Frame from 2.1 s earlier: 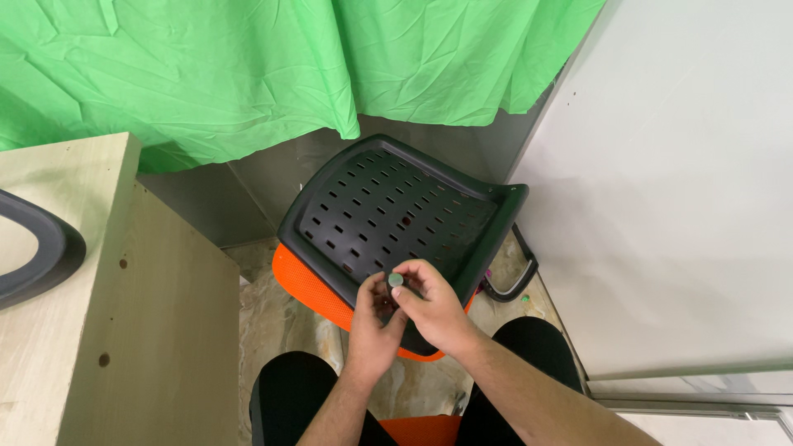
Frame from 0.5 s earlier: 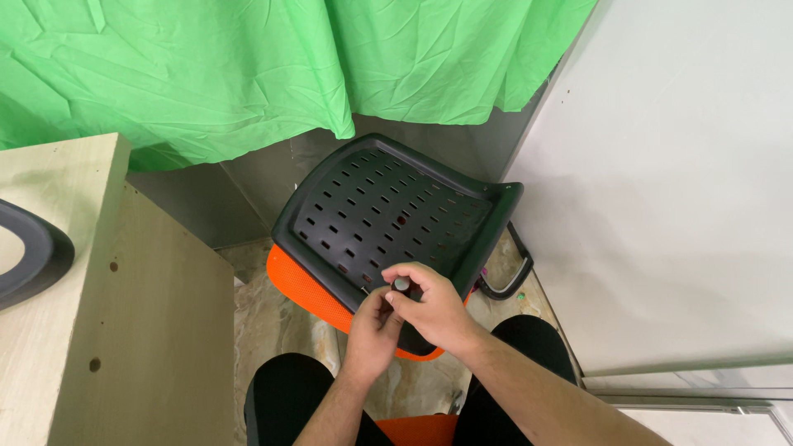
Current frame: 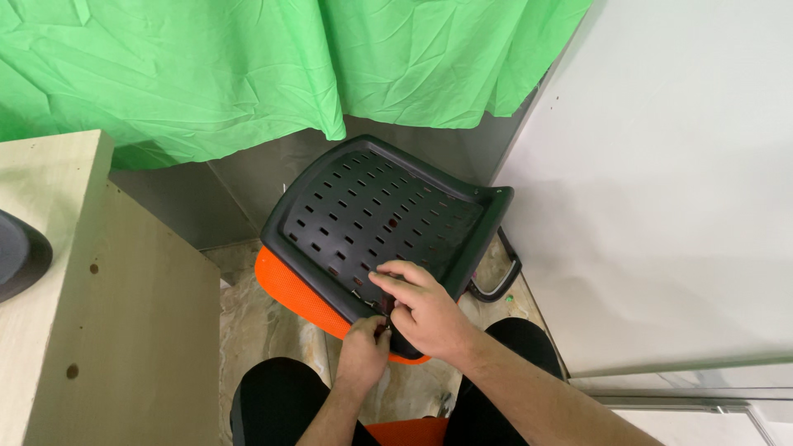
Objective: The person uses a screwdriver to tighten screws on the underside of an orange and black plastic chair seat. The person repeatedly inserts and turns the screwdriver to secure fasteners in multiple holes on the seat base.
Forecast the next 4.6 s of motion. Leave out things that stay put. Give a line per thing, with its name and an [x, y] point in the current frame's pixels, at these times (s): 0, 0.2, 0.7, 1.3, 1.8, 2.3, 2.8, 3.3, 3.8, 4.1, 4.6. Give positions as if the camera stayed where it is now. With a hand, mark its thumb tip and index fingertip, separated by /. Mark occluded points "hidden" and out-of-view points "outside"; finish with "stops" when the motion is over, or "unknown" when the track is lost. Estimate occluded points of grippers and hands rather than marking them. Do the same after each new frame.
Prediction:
left hand: [388, 333]/[386, 320] [386, 332]/[384, 322] [385, 330]/[385, 318] [388, 329]/[386, 321] [387, 332]/[388, 318] [386, 331]/[384, 321] [400, 317]/[383, 295] [392, 309]/[390, 291] [396, 312]/[389, 290] [394, 312]/[384, 286] [396, 311]/[380, 279]
right hand: [398, 304]/[373, 278] [392, 303]/[377, 278] [385, 310]/[371, 289] [389, 308]/[376, 284] [389, 306]/[380, 289] [396, 302]/[381, 277] [390, 298]/[377, 278] [392, 288]/[374, 279] [389, 290]/[377, 278] stops

